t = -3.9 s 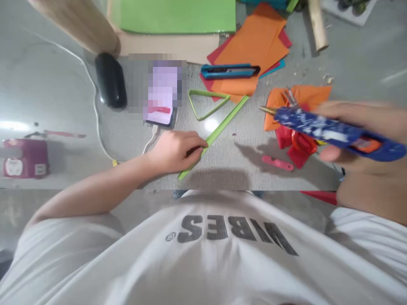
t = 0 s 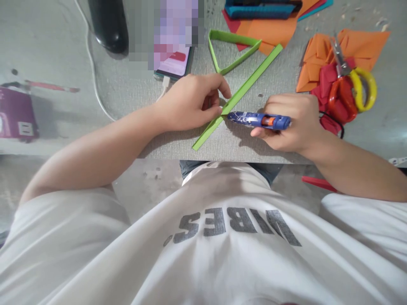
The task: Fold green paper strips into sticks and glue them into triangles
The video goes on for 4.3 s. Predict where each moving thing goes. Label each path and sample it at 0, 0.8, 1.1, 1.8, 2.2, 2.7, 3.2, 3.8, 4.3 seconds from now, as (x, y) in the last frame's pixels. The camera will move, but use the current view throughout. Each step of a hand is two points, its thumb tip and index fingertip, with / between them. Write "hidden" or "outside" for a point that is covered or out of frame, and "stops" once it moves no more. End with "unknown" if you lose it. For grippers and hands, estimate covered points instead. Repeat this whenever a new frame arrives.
blue hot glue gun: (258, 120) (266, 108) (269, 104) (280, 93) (281, 93) (282, 96) (287, 89) (298, 80) (304, 70)
left hand: (218, 111)/(226, 102) (216, 110)/(225, 102) (216, 111)/(225, 102) (214, 111)/(222, 107) (214, 113)/(221, 112) (214, 111)/(220, 116) (214, 112)/(221, 117) (214, 110)/(220, 115) (213, 111)/(220, 114)
right hand: (240, 134)/(274, 126) (247, 119)/(282, 117) (249, 115)/(285, 114) (261, 102)/(295, 109) (266, 101)/(293, 110) (262, 103)/(292, 110) (265, 97)/(307, 101) (273, 94)/(318, 93) (284, 81)/(320, 89)

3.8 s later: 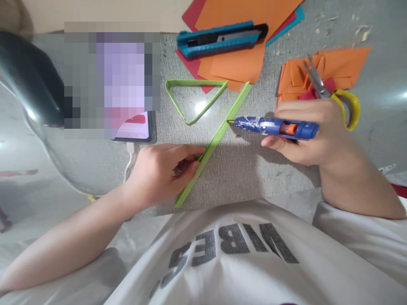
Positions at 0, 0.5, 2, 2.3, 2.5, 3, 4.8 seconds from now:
long green folded paper strip: (214, 143) (213, 145) (208, 149) (206, 149) stops
blue hot glue gun: (275, 127) (280, 119) (304, 91) (332, 70) (349, 61) (313, 74) (256, 117)
left hand: (193, 160)/(202, 156) (192, 161)/(201, 155) (189, 158)/(200, 154) (192, 152)/(200, 146) (183, 144)/(190, 135) outside outside
right hand: (251, 147)/(299, 138) (259, 140)/(300, 133) (289, 98)/(304, 111) (321, 91)/(301, 99) (340, 89)/(303, 96) (296, 85)/(290, 96) (253, 126)/(258, 127)

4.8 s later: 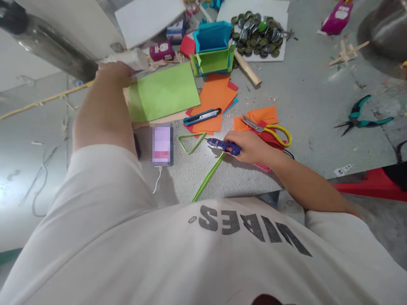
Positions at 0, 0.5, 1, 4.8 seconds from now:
blue hot glue gun: (225, 146) (236, 124) (242, 122) (238, 128)
long translucent glue stick: hidden hidden (340, 226) (317, 167)
left hand: (150, 73)/(130, 77) (167, 12)/outside (324, 189)/(304, 192) (207, 181)/(202, 182)
right hand: (224, 151)/(227, 151) (227, 131)/(237, 132) (226, 134)/(230, 136) (233, 140)/(234, 140)

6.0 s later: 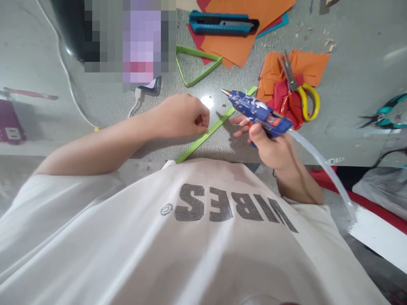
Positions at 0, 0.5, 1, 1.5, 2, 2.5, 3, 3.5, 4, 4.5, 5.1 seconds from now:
long green folded paper strip: (216, 126) (214, 118) (209, 118) (209, 117) (207, 111) (209, 107) (207, 111) stops
blue hot glue gun: (258, 113) (240, 120) (234, 122) (232, 120) (261, 116) (257, 116) (279, 88) (274, 75) (270, 80) (276, 72) (283, 65)
long translucent glue stick: (328, 169) (282, 174) (272, 176) (267, 174) (289, 177) (288, 173) (383, 161) (391, 112) (378, 115) (382, 119) (385, 134)
left hand: (202, 127)/(201, 131) (201, 124)/(197, 129) (199, 120)/(193, 123) (196, 120)/(195, 124) (193, 115)/(193, 124) (186, 108)/(191, 112) (198, 115)/(192, 119) stops
right hand: (245, 123)/(237, 124) (229, 126)/(227, 132) (219, 131)/(214, 132) (217, 129)/(214, 133) (246, 127)/(235, 130) (247, 126)/(235, 129) (261, 101)/(259, 117) (261, 92)/(261, 106) (257, 98)/(263, 110) (262, 90)/(267, 109) (267, 83)/(264, 105)

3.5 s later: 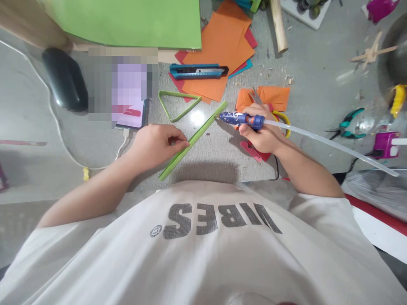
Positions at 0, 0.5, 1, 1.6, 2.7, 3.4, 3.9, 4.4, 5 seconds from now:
long green folded paper strip: (194, 140) (194, 140) (194, 140) (193, 140) (195, 140) (198, 139) (198, 144) (200, 143) (202, 144)
blue hot glue gun: (242, 119) (240, 123) (244, 117) (249, 111) (223, 145) (267, 123) (317, 95) (310, 105) (310, 105)
long translucent glue stick: (334, 145) (327, 147) (330, 150) (335, 162) (311, 177) (326, 164) (284, 143) stops
left hand: (184, 142)/(182, 146) (185, 143)/(182, 148) (185, 142)/(181, 148) (184, 142)/(181, 147) (186, 142)/(184, 147) (186, 145)/(186, 147) (186, 146)/(188, 146) (186, 146)/(188, 144) (189, 148)/(190, 149)
right hand: (236, 126)/(241, 131) (234, 131)/(244, 134) (237, 124)/(246, 134) (241, 118)/(244, 129) (214, 159)/(232, 155) (256, 140)/(253, 132) (302, 106)/(313, 103) (215, 153)/(204, 150) (205, 152)/(199, 152)

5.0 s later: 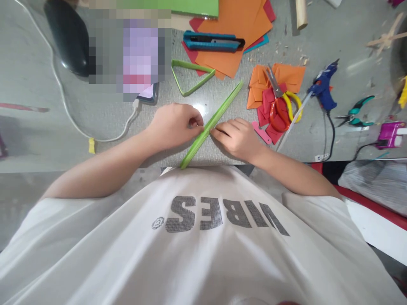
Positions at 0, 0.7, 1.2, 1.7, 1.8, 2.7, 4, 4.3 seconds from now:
long green folded paper strip: (211, 125) (210, 121) (211, 122) (213, 122) (214, 123) (209, 128) (205, 134) (204, 135)
left hand: (198, 127)/(199, 129) (201, 125)/(199, 130) (201, 127)/(201, 129) (206, 133)/(206, 134) (206, 135)/(206, 135) (190, 141)/(193, 151) (171, 157)/(173, 157) (172, 157)/(175, 157)
right hand: (214, 132)/(207, 135) (214, 132)/(206, 131) (213, 132)/(206, 130) (213, 138)/(205, 132) (214, 138)/(208, 134) (208, 138)/(198, 134) (210, 139)/(201, 133) (211, 139)/(202, 134)

